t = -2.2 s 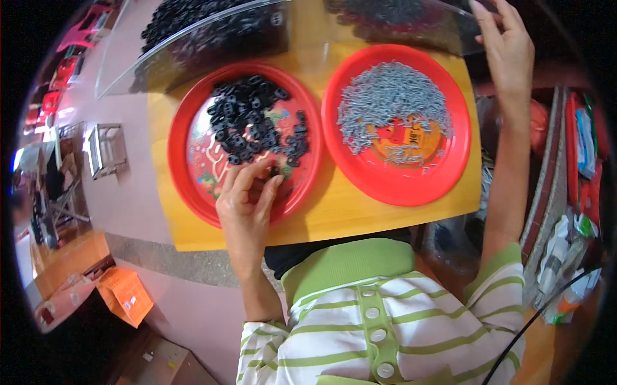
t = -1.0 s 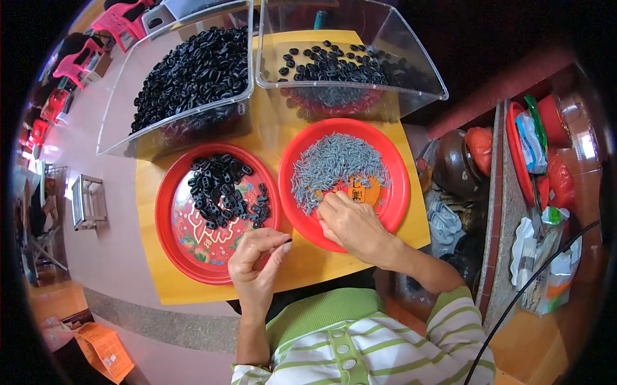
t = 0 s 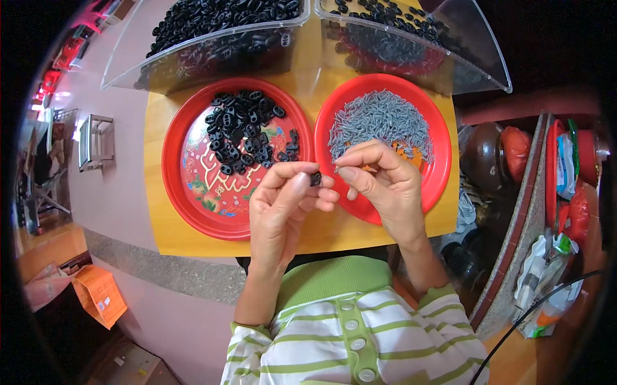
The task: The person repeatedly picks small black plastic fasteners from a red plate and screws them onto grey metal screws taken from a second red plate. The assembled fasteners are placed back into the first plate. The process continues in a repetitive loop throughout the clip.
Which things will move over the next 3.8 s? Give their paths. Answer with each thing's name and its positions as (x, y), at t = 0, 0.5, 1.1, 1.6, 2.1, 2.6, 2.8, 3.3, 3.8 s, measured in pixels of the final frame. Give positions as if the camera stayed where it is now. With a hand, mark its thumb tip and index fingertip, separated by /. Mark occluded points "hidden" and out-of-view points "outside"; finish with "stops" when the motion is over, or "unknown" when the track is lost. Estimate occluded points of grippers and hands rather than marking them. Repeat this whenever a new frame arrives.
small black plastic insert: (315, 178) (318, 179) (325, 181) (328, 177) (318, 182) (308, 186) (293, 185) (296, 199) (299, 196)
grey metal pin: (335, 170) (333, 171) (336, 179) (336, 178) (327, 183) (314, 187) (302, 182) (307, 197) (309, 195)
left hand: (303, 178)/(311, 163) (314, 180)/(318, 170) (320, 186)/(326, 176) (324, 184)/(330, 178) (314, 190)/(317, 172) (304, 194)/(308, 180) (292, 193)/(294, 180) (292, 205)/(295, 192) (296, 203)/(300, 190)
right hand: (350, 172)/(343, 162) (346, 174)/(342, 166) (347, 178)/(341, 173) (346, 180)/(341, 177) (339, 182)/(343, 173) (322, 186)/(323, 185) (310, 169)/(313, 163) (254, 164)/(253, 146) (266, 152)/(268, 146)

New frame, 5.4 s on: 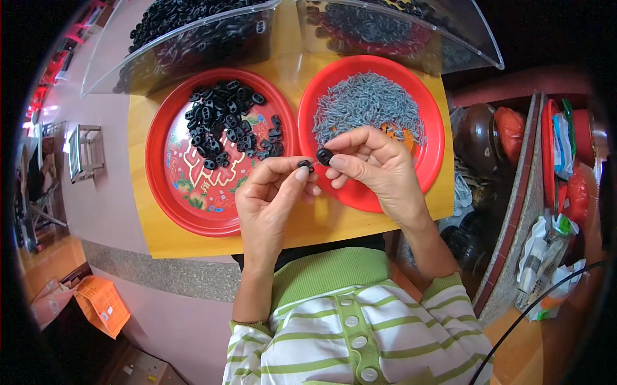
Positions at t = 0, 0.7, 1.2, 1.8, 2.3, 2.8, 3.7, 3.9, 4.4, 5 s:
small black plastic insert: (305, 166) (303, 167) (306, 163) (302, 165) (314, 162) (342, 191) hidden hidden hidden hidden
black oval plastic shell: (325, 156) (321, 156) (314, 159) (308, 163) (314, 162) (342, 191) hidden hidden hidden hidden
small black plastic insert: hidden hidden hidden hidden hidden hidden (249, 143) (253, 148) (301, 176) (313, 173)
left hand: (301, 170)/(306, 162) (300, 171)/(303, 163) (303, 171)/(306, 160) (293, 167)/(300, 160) (292, 169)/(294, 145) (339, 201)/(336, 179) (249, 154)/(246, 136) (251, 153)/(248, 144) (299, 181)/(293, 169) (313, 180)/(308, 164)
right hand: (339, 159)/(331, 147) (336, 162)/(327, 147) (330, 163)/(323, 151) (317, 178)/(316, 152) (321, 181)/(328, 155) (338, 206)/(349, 184) (449, 42)/(455, 21) (382, 133)/(384, 128) (371, 160)/(375, 156) (377, 148)/(378, 140)

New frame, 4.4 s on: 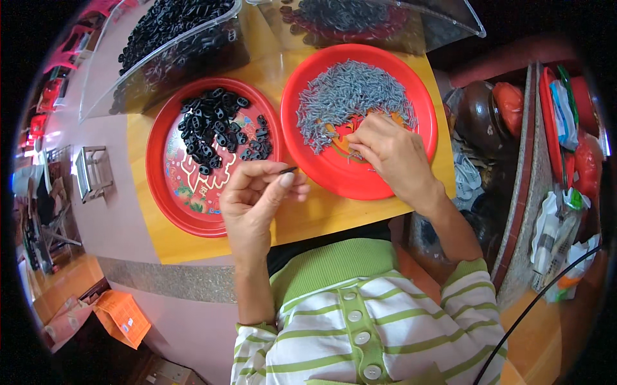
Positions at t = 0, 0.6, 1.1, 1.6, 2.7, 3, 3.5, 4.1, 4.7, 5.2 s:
small black plastic insert: (287, 170) (300, 166) (302, 159) (300, 166) (304, 162) (298, 162) (297, 164) (270, 168) (276, 167) (261, 165)
grey metal pin: hidden (353, 126) (312, 160) (306, 166) (310, 162) (306, 163) (304, 165) (279, 168) (285, 167) (270, 163)
black oval plastic shell: hidden hidden hidden hidden hidden hidden hidden hidden (227, 127) (270, 140)
left hand: (285, 175)/(280, 165) (300, 173)/(294, 158) (295, 166)/(296, 153) (299, 174)/(299, 163) (300, 168)/(309, 164) (295, 166)/(302, 163) (294, 171)/(300, 164) (269, 173)/(273, 169) (279, 173)/(280, 169) (259, 170)/(265, 166)
right hand: (360, 148)/(363, 143) (363, 135)/(363, 126) (328, 165)/(326, 156) (321, 168)/(320, 159) (321, 162)/(316, 157) (318, 164)/(313, 158) (316, 163)/(313, 157) (251, 131)/(239, 124) (235, 123)/(229, 116) (279, 141)/(274, 133)

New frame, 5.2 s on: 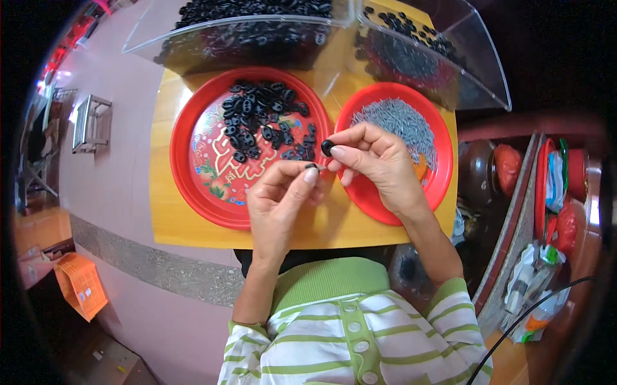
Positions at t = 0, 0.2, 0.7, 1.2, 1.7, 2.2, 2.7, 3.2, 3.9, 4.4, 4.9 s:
small black plastic insert: (311, 167) (318, 167) (338, 169) (342, 163) (347, 159) (348, 161) (352, 164) (367, 175) (350, 174) hidden hidden
grey metal pin: (321, 168) (328, 168) (345, 170) hidden hidden hidden hidden hidden hidden hidden hidden
black oval plastic shell: (328, 147) (342, 162) (355, 164) (359, 159) (358, 155) (351, 161) (352, 164) (367, 175) (350, 174) hidden hidden
left hand: (310, 172)/(314, 169) (316, 173)/(321, 170) (337, 173)/(338, 170) (340, 168)/(343, 166) (341, 166)/(346, 158) (341, 165)/(349, 160) (332, 166)/(343, 159) (358, 181)/(359, 166) (338, 175)/(338, 164) (280, 129)/(281, 118) (282, 132)/(280, 125)
right hand: (338, 150)/(332, 142) (357, 164)/(350, 154) (369, 170)/(362, 158) (371, 169)/(366, 156) (370, 165)/(367, 152) (362, 172)/(362, 159) (355, 179)/(367, 153) (368, 190)/(373, 168) (353, 182)/(353, 167) (477, 64)/(487, 48) (387, 163)/(388, 161)

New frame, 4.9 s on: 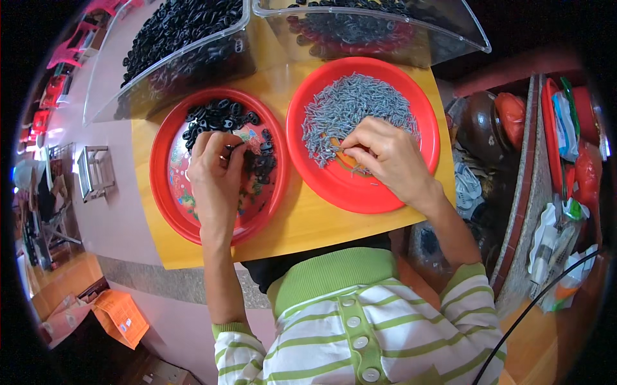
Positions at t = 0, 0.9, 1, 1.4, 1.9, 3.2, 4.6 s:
small black plastic insert: (237, 145) (329, 190) (331, 183) (340, 164) (333, 161) (334, 169) (296, 165)
grey metal pin: hidden hidden (343, 153) (346, 159) (347, 147) (344, 168) (304, 164)
left hand: (239, 147)/(234, 142) (327, 194)/(327, 182) (327, 188)/(328, 176) (337, 170)/(338, 158) (334, 168)/(336, 152) (328, 172)/(336, 164) (293, 172)/(298, 157)
right hand: (353, 150)/(356, 147) (352, 153)/(355, 148) (354, 155)/(355, 151) (358, 161)/(352, 148) (360, 152)/(353, 145) (356, 170)/(353, 162) (316, 167)/(317, 159)

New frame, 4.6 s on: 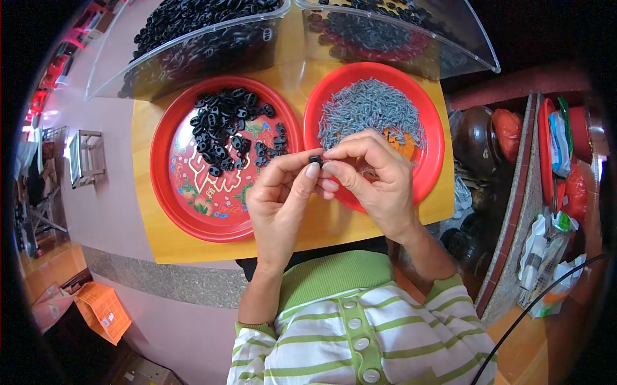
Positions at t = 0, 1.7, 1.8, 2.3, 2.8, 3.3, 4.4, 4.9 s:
small black plastic insert: (315, 160) (253, 179) (253, 177) (287, 165) (304, 155) (314, 166) (321, 163) (333, 162)
grey metal pin: (323, 160) (262, 177) (263, 176) (297, 163) (314, 158) (324, 166) (330, 163) (343, 162)
black oval plastic shell: hidden (260, 121) (266, 124) (317, 129) (333, 148) (331, 144) (352, 149) (354, 158)
left hand: (312, 167)/(317, 153) (249, 186)/(254, 174) (249, 185)/(254, 173) (280, 171)/(288, 161) (299, 159)/(304, 151) (310, 170)/(315, 161) (318, 167)/(322, 158) (330, 167)/(332, 160)
right hand: (335, 164)/(336, 156) (260, 123)/(253, 117) (273, 115)/(262, 107) (332, 127)/(315, 114) (347, 146)/(337, 136) (338, 148)/(336, 139) (362, 156)/(353, 139) (369, 161)/(356, 146)

